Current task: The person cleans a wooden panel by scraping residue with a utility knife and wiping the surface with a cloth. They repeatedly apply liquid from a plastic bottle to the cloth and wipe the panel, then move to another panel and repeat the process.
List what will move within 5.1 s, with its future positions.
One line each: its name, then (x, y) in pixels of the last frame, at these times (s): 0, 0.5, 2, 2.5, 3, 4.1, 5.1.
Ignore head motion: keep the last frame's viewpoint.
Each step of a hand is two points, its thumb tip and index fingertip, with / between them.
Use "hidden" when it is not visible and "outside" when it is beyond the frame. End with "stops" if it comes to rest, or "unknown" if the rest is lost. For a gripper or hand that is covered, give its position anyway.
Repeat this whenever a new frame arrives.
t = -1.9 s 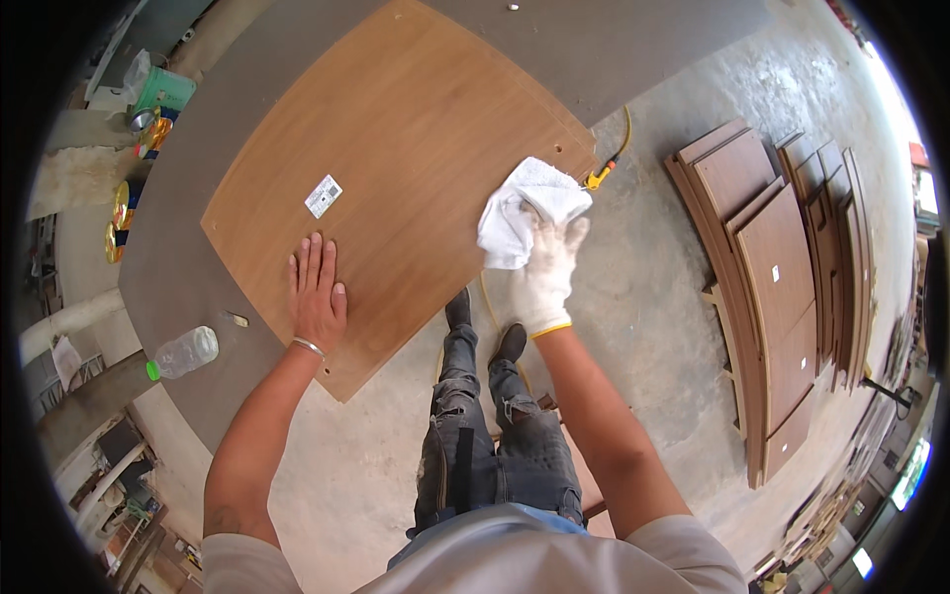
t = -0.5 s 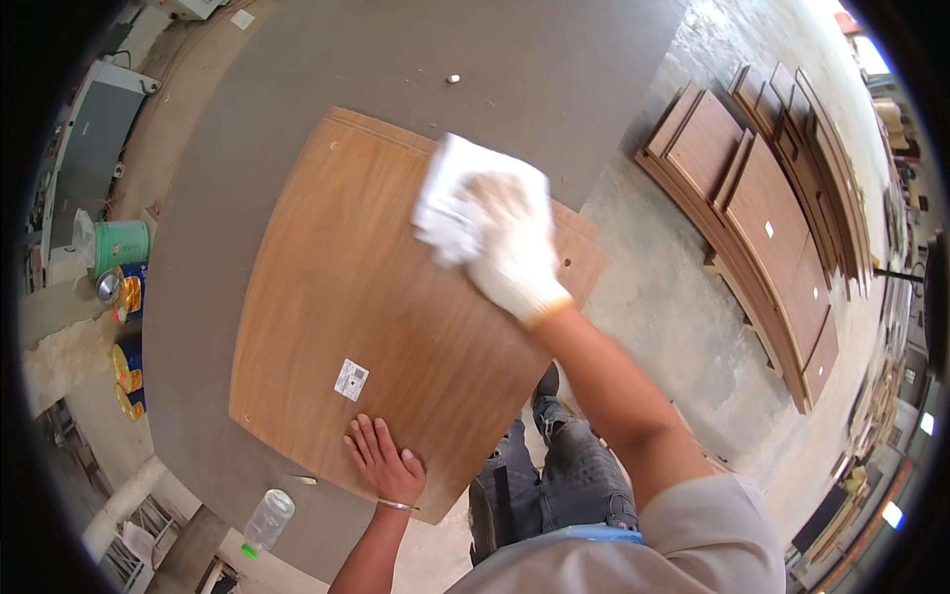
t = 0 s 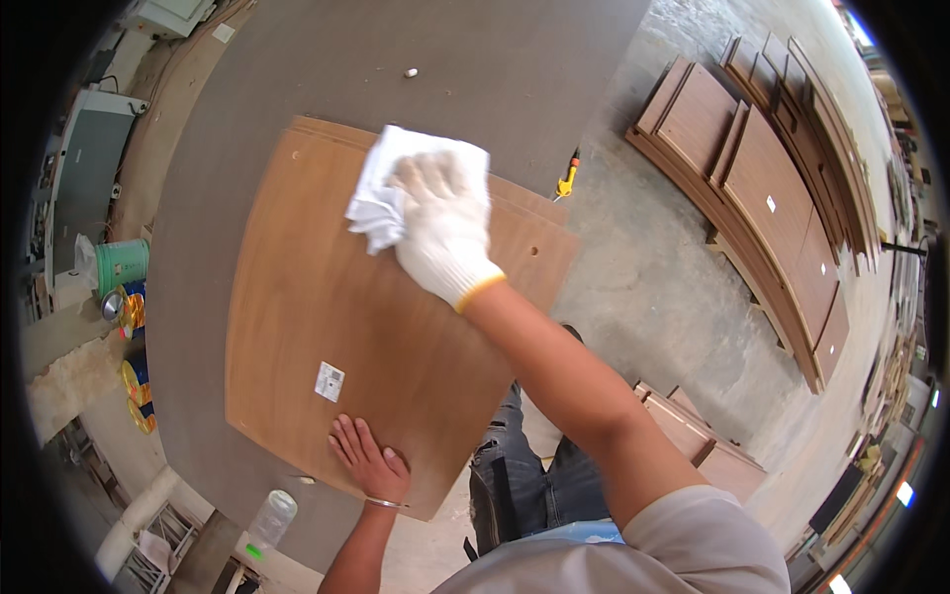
brown wooden panel: (378, 309) (378, 309) (353, 474) (304, 283) (379, 342) (356, 361) (356, 361)
white cloth: (413, 181) (453, 433) (658, 280) (654, 356) (604, 275) (330, 166) (273, 173)
left hand: (387, 447)/(356, 417) (401, 432)/(364, 413) outside (158, 272)/(167, 285) (258, 328)/(237, 315) (412, 392)/(368, 380) (411, 378)/(372, 362)
right hand: (408, 211)/(402, 182) (479, 462)/(448, 440) (663, 297)/(653, 292) (685, 363)/(668, 341) (589, 327)/(597, 282) (353, 194)/(342, 160) (291, 220)/(281, 181)

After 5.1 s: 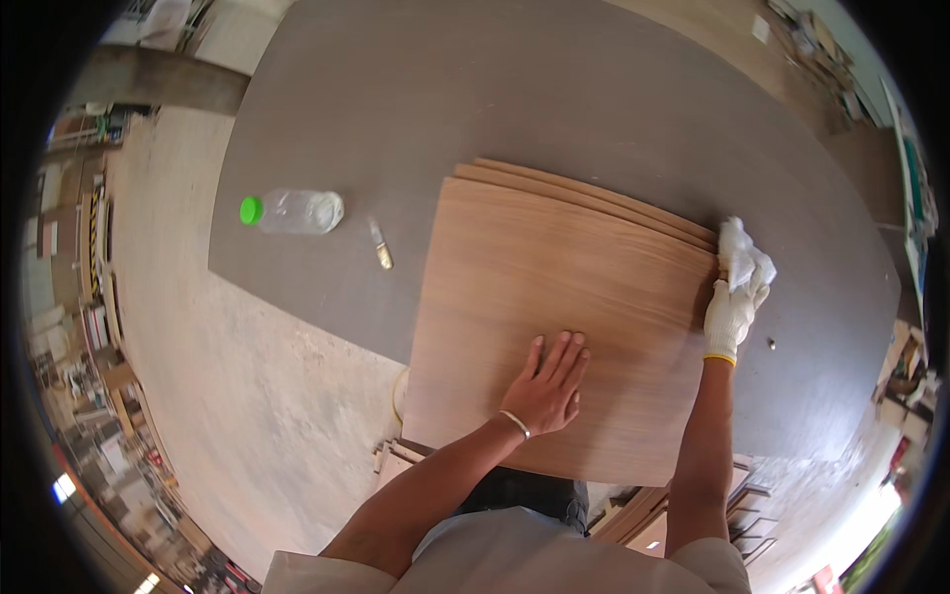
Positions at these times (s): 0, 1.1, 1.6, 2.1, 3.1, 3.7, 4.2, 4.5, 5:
white cloth: (742, 257) (674, 289) (585, 288) (482, 278) (610, 275) (469, 216) (462, 218) (442, 252) (471, 180)
clear plastic bottle with green cap: (294, 211) (294, 211) (294, 211) (343, 233) (302, 241) (292, 247) stops
left hand: (576, 393)/(582, 351) (474, 359)/(458, 315) (329, 229)/(296, 205) (342, 233)/(351, 213) (327, 265)/(303, 250) (525, 426)/(538, 395) (519, 421)/(533, 390) stops
right hand: (702, 267)/(730, 253) (634, 339)/(652, 316) (616, 344)/(608, 284) (518, 304)/(506, 255) (571, 334)/(601, 292) (469, 264)/(463, 234) (457, 258)/(448, 230) (453, 268)/(440, 247) (467, 208)/(459, 179)

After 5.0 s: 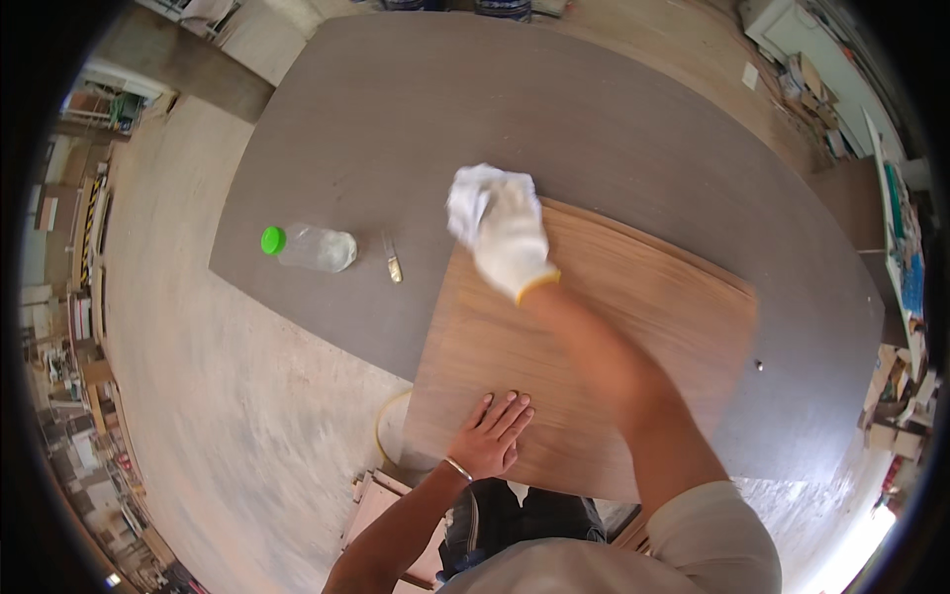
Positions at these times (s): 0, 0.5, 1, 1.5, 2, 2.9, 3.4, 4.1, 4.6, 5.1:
white cloth: (487, 202) (445, 342) (509, 199) (419, 457) (592, 486) (666, 372) stops
small utility knife: (392, 258) (392, 258) (392, 258) (392, 258) (392, 258) (480, 191) (505, 188) (494, 222) (483, 272) (480, 277)
left hand: (512, 439)/(529, 409) (509, 447)/(517, 427) (523, 446)/(537, 411) (560, 493)/(572, 465) (421, 438)/(426, 427) (476, 193)/(465, 195) (502, 183)/(494, 185) (491, 215)/(483, 217) (477, 263)/(470, 261) (471, 271)/(465, 271)
right hand: (481, 228)/(475, 201) (461, 373)/(451, 347) (520, 225)/(516, 196) (438, 475)/(422, 463) (586, 510)/(578, 497) (647, 397)/(658, 373) stops

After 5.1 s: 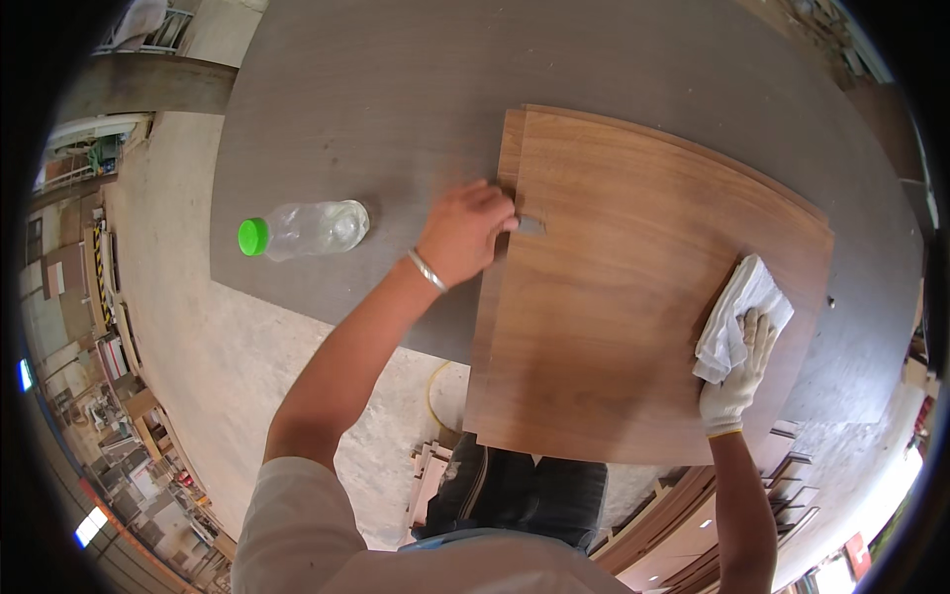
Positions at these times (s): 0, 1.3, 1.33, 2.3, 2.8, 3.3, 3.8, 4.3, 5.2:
white cloth: (742, 316) (754, 284) (754, 282) (750, 272) (744, 272) (661, 347) (658, 353) stops
small utility knife: (520, 224) (494, 402) (494, 393) (458, 450) (482, 418) (503, 452) (558, 476) (682, 485) (737, 448)
left hand: (506, 218)/(499, 219) (487, 376)/(483, 380) (488, 369)/(484, 372) (458, 441)/(454, 442) (482, 406)/(475, 399) (487, 436)/(485, 408) (548, 468)/(558, 444) (583, 479)/(583, 472) (520, 266)/(530, 229)
right hand: (721, 344)/(737, 314) (740, 327)/(751, 293) (739, 327)/(751, 292) (735, 314)/(752, 285) (717, 313)/(740, 285) (638, 391)/(661, 368) (651, 426)/(687, 396) (666, 480)/(660, 472) (727, 441)/(728, 436)

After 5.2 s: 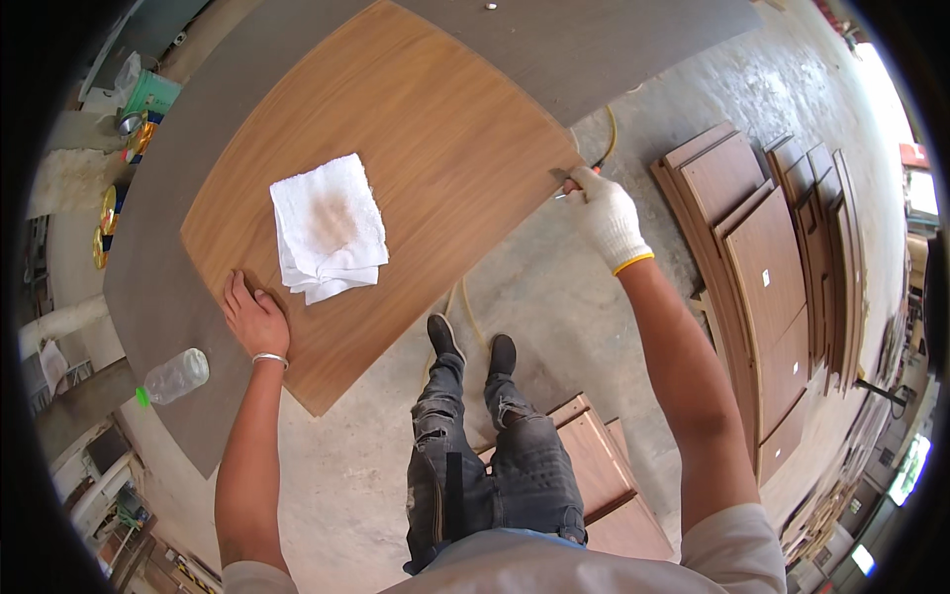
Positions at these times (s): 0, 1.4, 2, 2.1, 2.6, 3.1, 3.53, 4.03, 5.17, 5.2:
small utility knife: (566, 177) (581, 171) (478, 261) (459, 276) (391, 345) (350, 395) (372, 372) (405, 340) (368, 373) (366, 374)
left hand: (257, 292)/(238, 270) (269, 279)/(247, 259) (268, 278)/(247, 259) (269, 277)/(247, 258) (275, 274)/(250, 257) stops
right hand: (570, 188)/(569, 185) (577, 183)/(579, 178) (484, 274)/(486, 266) (464, 291)/(469, 284) (401, 359)/(402, 351) (358, 405)/(360, 404) (393, 412)/(389, 407) (414, 341)/(414, 333) (382, 386)/(380, 380) (380, 385)/(378, 379)

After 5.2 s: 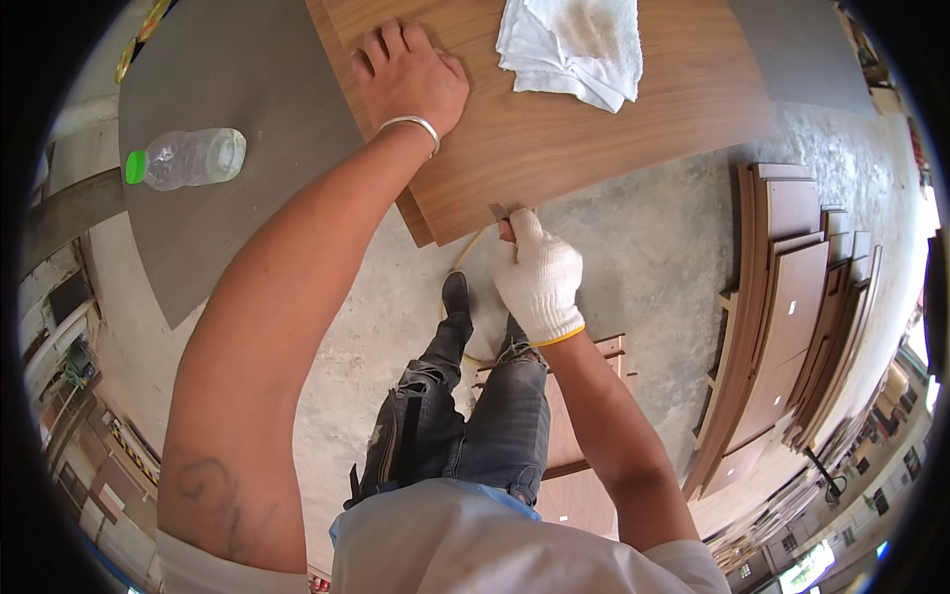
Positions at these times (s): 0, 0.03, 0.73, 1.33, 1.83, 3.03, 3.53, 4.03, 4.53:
small utility knife: (502, 217) (501, 217) (494, 222) (423, 302) (625, 195) (668, 158) (706, 146) (667, 160) (595, 182)
left hand: (437, 51)/(410, 24) (436, 51)/(409, 25) (437, 55)/(404, 23) (443, 52)/(412, 22) (429, 53)/(404, 23) (416, 58)/(394, 27) stops
right hand: (512, 239)/(515, 230) (515, 236)/(518, 227) (493, 243)/(497, 239) (434, 303)/(440, 301) (621, 215)/(615, 207) (657, 177)/(659, 169) (703, 157)/(701, 149) (679, 168)/(679, 163) (597, 195)/(605, 194)

